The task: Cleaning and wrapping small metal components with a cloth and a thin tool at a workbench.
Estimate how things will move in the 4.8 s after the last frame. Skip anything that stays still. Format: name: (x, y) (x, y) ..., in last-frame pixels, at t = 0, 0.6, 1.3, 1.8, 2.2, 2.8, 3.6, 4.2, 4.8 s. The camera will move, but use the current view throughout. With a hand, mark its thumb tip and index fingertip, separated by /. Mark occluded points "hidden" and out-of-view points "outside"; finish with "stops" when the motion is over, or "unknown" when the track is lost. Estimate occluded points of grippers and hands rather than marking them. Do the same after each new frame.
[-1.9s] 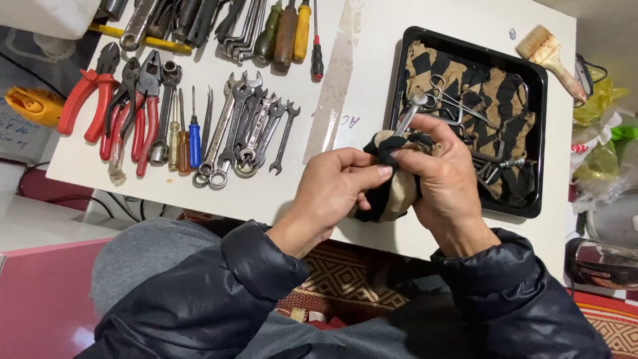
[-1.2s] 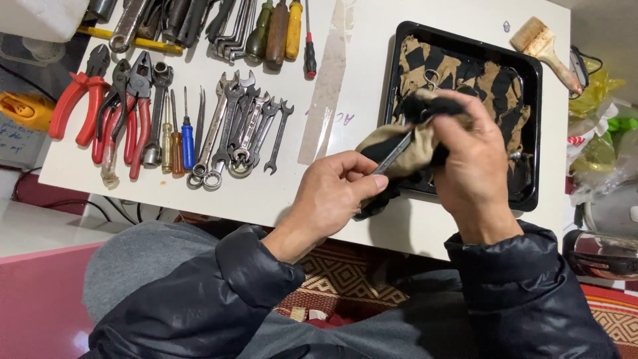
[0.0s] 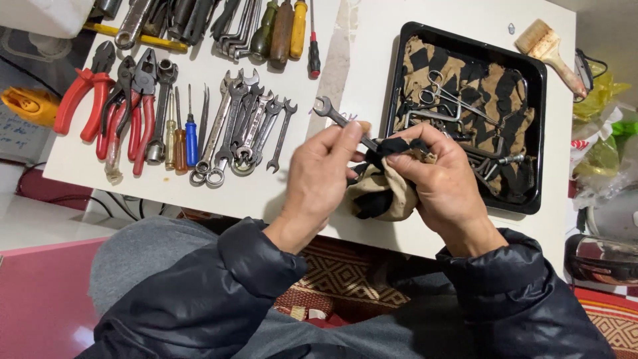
black and tan wiping cloth: (387, 184) (391, 173) (396, 176) (402, 175) (414, 168) (406, 171) (416, 166) (400, 176) (398, 175)
steel combination wrench: (357, 134) (390, 133) (388, 149) (386, 159) (391, 152) (391, 162) (398, 155) (409, 141) (414, 127)
left hand: (356, 120)/(365, 141) (370, 134)/(386, 156) (381, 163)/(382, 181) (391, 167)/(398, 164) (375, 163)/(369, 183) (385, 160)/(394, 176) (388, 159)/(401, 181) (381, 159)/(372, 178) (383, 161)/(389, 177)
right hand: (384, 160)/(388, 142) (393, 152)/(392, 135) (397, 139)/(401, 144) (408, 139)/(404, 144) (437, 119)/(438, 123) (414, 133)/(407, 135) (426, 131)/(425, 143) (399, 133)/(405, 146) (390, 146)/(398, 148)

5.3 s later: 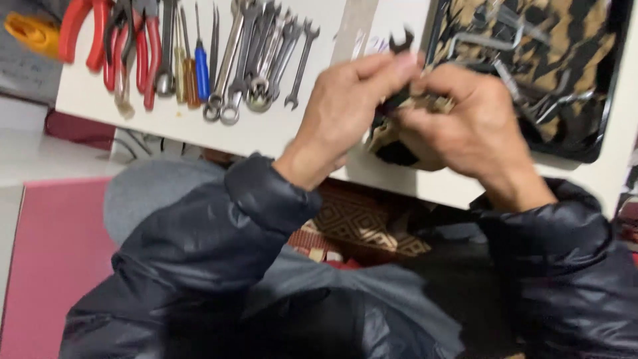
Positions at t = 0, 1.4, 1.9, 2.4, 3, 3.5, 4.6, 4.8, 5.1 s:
black and tan wiping cloth: (404, 135) hidden hidden (417, 115) (417, 119) (426, 119) stops
steel combination wrench: (395, 75) hidden hidden hidden (269, 61) stops

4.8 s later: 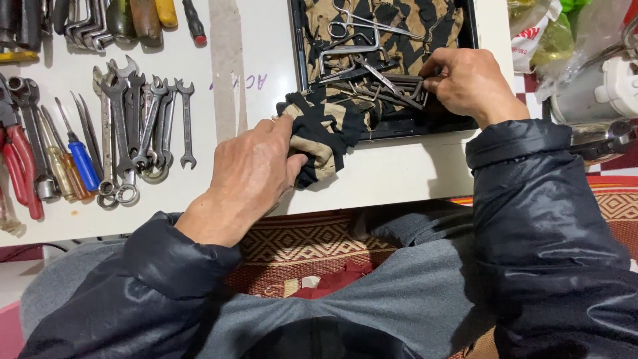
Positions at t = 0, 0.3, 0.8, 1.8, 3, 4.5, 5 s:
black and tan wiping cloth: (321, 135) (322, 135) (321, 134) (322, 133) (294, 118) (331, 64) (310, 76)
small thin open-end wrench: hidden hidden hidden hidden (241, 54) (292, 82) (293, 91)
left hand: (301, 158)/(286, 125) (302, 159)/(288, 123) (307, 164)/(290, 115) (318, 141)/(307, 141) (225, 73)/(262, 85) (282, 114)/(302, 139) (290, 104)/(308, 134)
right hand: (426, 84)/(422, 77) (428, 81)/(423, 71) (413, 114)/(419, 107) (347, 105)/(336, 113) (306, 90)/(303, 53) outside/(340, 2) (322, 26)/(322, 31)

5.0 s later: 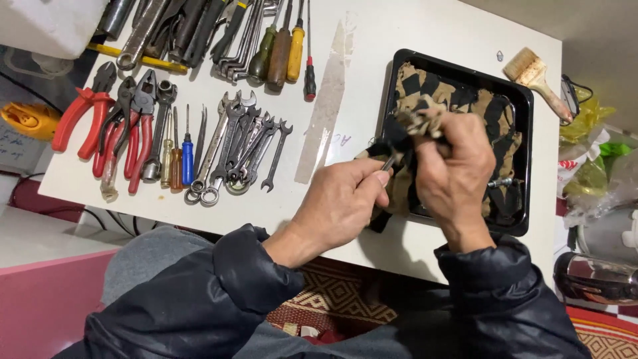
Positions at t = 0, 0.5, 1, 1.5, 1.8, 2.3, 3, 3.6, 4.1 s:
black and tan wiping cloth: (404, 155) (386, 167) (384, 170) (387, 167) (383, 166) (380, 171) (387, 170) (387, 170) (395, 166)
left hand: (385, 172)/(390, 198) (372, 168)/(382, 187) (376, 171)/(385, 194) (375, 171)/(382, 194) (370, 166)/(377, 192) (370, 169)/(379, 192) (379, 164)/(397, 163) (377, 160)/(393, 175) (383, 156)/(390, 145)
right hand: (428, 124)/(426, 127) (396, 140)/(393, 126) (396, 151)/(395, 142) (398, 140)/(399, 139) (386, 144)/(389, 142) (391, 149)/(387, 146) (399, 149)/(395, 128) (399, 147)/(395, 133) (414, 132)/(411, 115)

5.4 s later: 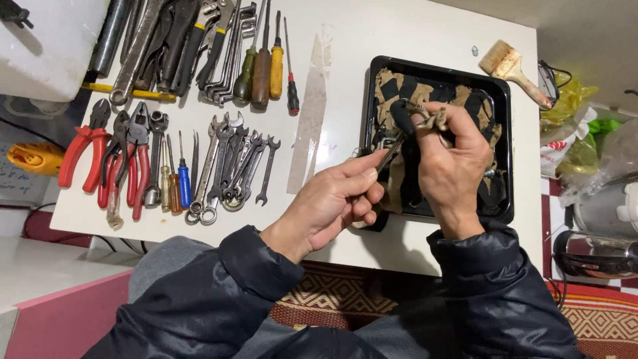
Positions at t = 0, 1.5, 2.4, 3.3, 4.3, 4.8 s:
small thin open-end wrench: (389, 156) (388, 161) (396, 158) (386, 161) (383, 168) (386, 167)
left hand: (373, 174)/(383, 157) (378, 178)/(387, 157) (380, 170)/(393, 152) (381, 172)/(384, 155) (386, 176)/(388, 156) (386, 177)/(392, 157)
right hand: (422, 121)/(420, 108) (418, 120)/(417, 108) (425, 130)/(436, 105) (411, 131)/(415, 107) (412, 132)/(412, 114) (405, 132)/(407, 111)

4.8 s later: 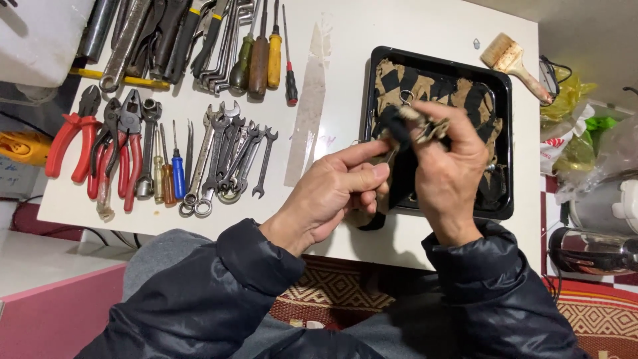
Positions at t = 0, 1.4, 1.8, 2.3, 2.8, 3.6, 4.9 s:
black and tan wiping cloth: (399, 160) (393, 153) (428, 146) (415, 149) (412, 151) (385, 142) (413, 154)
small thin open-end wrench: (387, 158) hidden (405, 154) (400, 160) (399, 159) hidden (409, 149)
left hand: (388, 168)/(393, 148) (389, 169)/(396, 147) (392, 178)/(400, 149) (392, 179)/(399, 152) (393, 178)/(398, 150) (387, 164)/(389, 141) (392, 183)/(402, 150)
right hand: (407, 121)/(410, 99) (411, 124)/(408, 111) (476, 93)/(462, 89) (429, 105)/(427, 103) (421, 115)/(434, 104) (406, 128)/(416, 95) (459, 97)/(435, 96)

